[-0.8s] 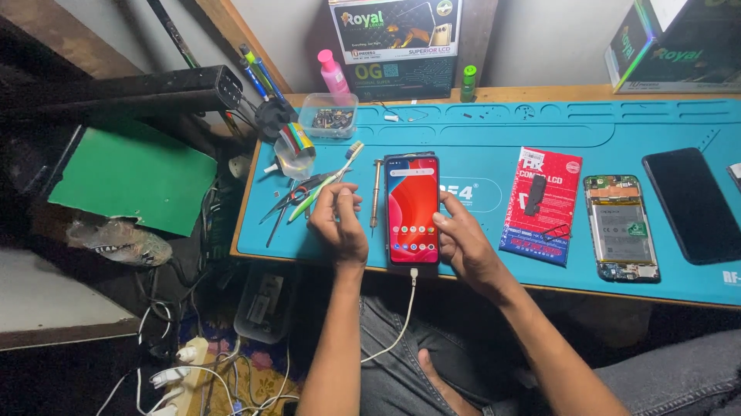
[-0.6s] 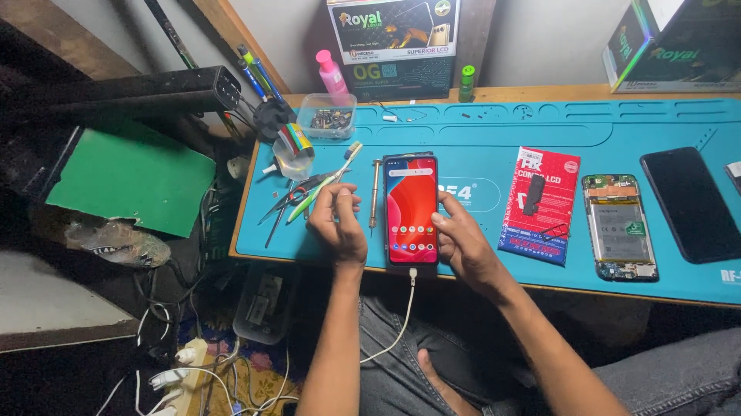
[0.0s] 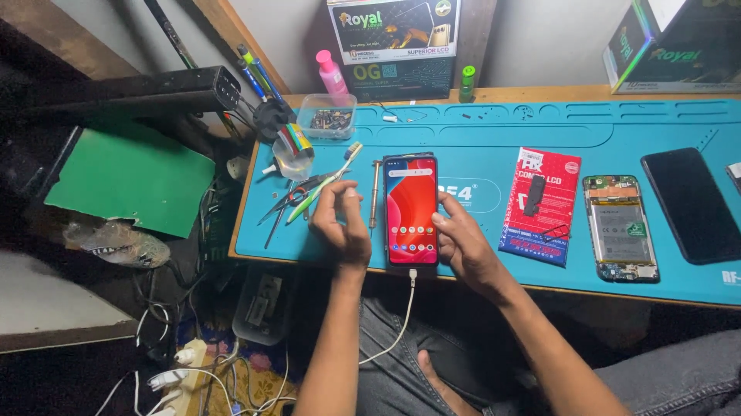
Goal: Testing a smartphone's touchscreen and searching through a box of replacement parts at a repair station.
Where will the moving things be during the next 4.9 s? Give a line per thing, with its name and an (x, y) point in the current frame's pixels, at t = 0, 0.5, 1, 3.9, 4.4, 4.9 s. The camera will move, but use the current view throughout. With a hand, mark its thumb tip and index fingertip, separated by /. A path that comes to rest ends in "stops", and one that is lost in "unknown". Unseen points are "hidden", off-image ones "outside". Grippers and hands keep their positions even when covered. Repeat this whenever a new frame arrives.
smartphone with red lit screen: (411, 210) (412, 203) (421, 198) hidden hidden hidden
left hand: (349, 188)/(359, 184) (439, 224)/(382, 164) (438, 222)/(403, 170) unknown
right hand: (441, 214)/(422, 192) (461, 200)/(426, 186) (609, 196)/(538, 177) outside outside outside

